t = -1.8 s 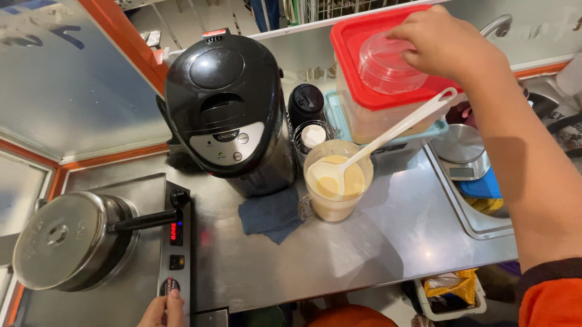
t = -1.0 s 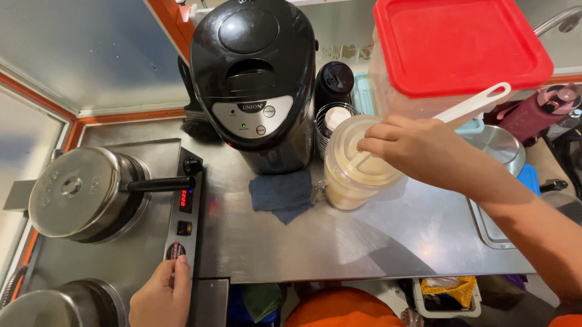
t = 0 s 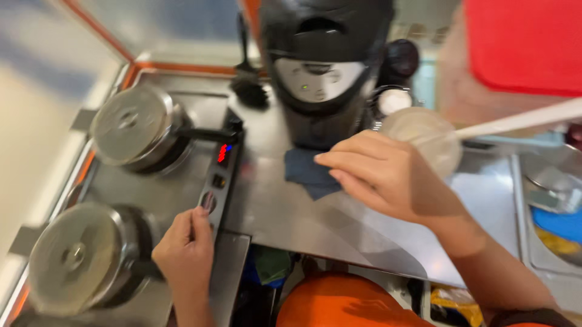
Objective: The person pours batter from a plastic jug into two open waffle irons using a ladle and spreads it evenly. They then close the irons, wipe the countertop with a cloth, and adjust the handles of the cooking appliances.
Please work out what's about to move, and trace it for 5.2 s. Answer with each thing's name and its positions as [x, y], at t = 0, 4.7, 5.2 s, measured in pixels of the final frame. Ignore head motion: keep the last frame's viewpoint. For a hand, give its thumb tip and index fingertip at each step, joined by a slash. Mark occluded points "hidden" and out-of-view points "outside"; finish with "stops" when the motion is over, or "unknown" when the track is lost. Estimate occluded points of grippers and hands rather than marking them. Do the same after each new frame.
left hand: [201, 213]/[202, 216] outside outside
right hand: [341, 176]/[328, 160] [130, 283]/[133, 275] [106, 322]/[106, 315]

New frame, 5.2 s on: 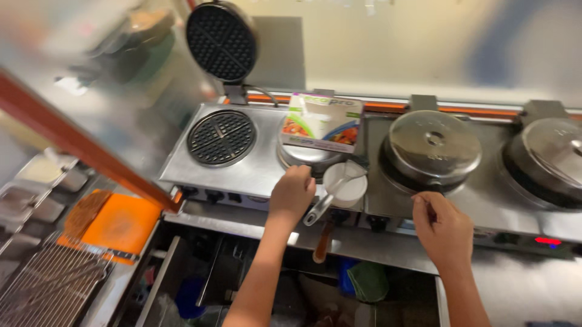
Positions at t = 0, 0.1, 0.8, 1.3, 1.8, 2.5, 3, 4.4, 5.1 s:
right hand: [416, 198]/[417, 196] [421, 196]/[420, 195] [416, 200]/[419, 199] [429, 209]/[426, 196] [427, 218]/[412, 211] [436, 216]/[422, 202] [426, 212]/[424, 202] [433, 210]/[437, 198] [434, 211]/[458, 195]

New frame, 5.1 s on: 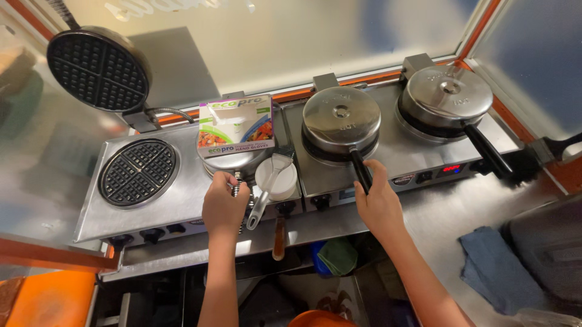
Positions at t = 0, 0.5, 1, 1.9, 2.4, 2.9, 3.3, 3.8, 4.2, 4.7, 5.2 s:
left hand: [244, 185]/[232, 185] [239, 188]/[227, 188] [240, 193]/[226, 199] [244, 195]/[231, 200] [245, 193]/[232, 198] [245, 192]/[233, 198] [249, 198]/[225, 178] [248, 194]/[230, 169] [244, 196]/[227, 171] [237, 198]/[215, 169] [231, 200]/[203, 169]
right hand: [356, 183]/[371, 162] [356, 186]/[369, 163] [351, 188]/[364, 163] [352, 185]/[365, 164] [355, 183]/[366, 163] [354, 182]/[363, 164] [353, 185]/[357, 160] [348, 190]/[348, 162] [348, 189]/[345, 165] [350, 188]/[345, 168] [348, 190]/[349, 163]

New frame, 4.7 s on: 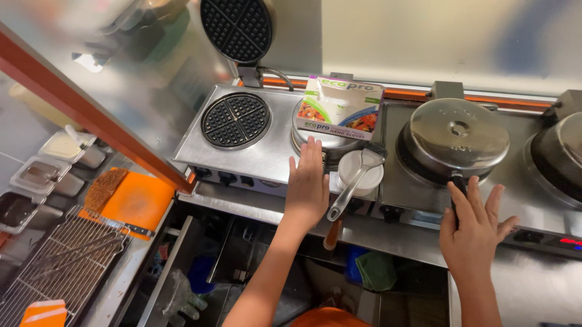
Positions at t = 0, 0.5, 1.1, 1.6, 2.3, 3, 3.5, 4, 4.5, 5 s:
left hand: [326, 177]/[317, 143] [322, 177]/[312, 139] [323, 176]/[320, 149] [325, 178]/[323, 156] [326, 179]/[323, 156] [326, 184]/[328, 158] [329, 185]/[330, 159] [332, 184]/[328, 156] [333, 180]/[332, 155] [337, 182]/[335, 157]
right hand: [447, 210]/[450, 187] [443, 211]/[457, 184] [439, 209]/[452, 185] [439, 210]/[455, 187] [437, 212]/[458, 187] [445, 212]/[464, 183] [443, 213]/[467, 182] stops

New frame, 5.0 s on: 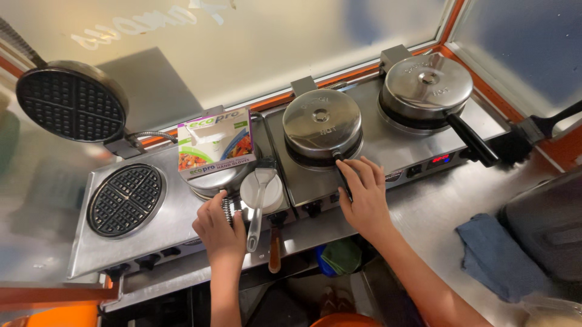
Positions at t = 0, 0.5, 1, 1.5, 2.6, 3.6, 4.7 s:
left hand: [239, 215]/[223, 193] [238, 217]/[224, 195] [238, 217]/[221, 195] [237, 216]/[214, 201] [235, 216]/[207, 204] [236, 217]/[214, 207] [237, 215]/[211, 206]

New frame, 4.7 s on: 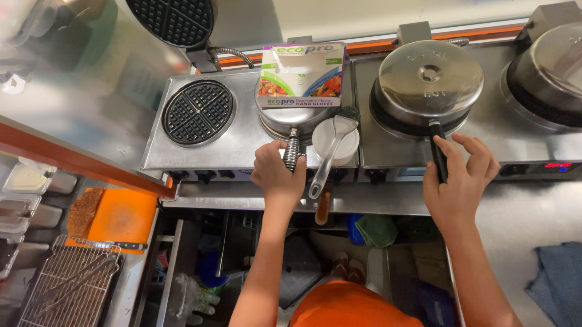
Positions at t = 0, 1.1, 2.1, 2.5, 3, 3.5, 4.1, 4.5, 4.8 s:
left hand: [304, 161]/[283, 143] [300, 161]/[286, 141] [303, 154]/[288, 145] [303, 154]/[284, 141] [303, 153]/[293, 138] [305, 153]/[287, 139] [303, 156]/[282, 133] [305, 156]/[289, 142] [304, 156]/[295, 140]

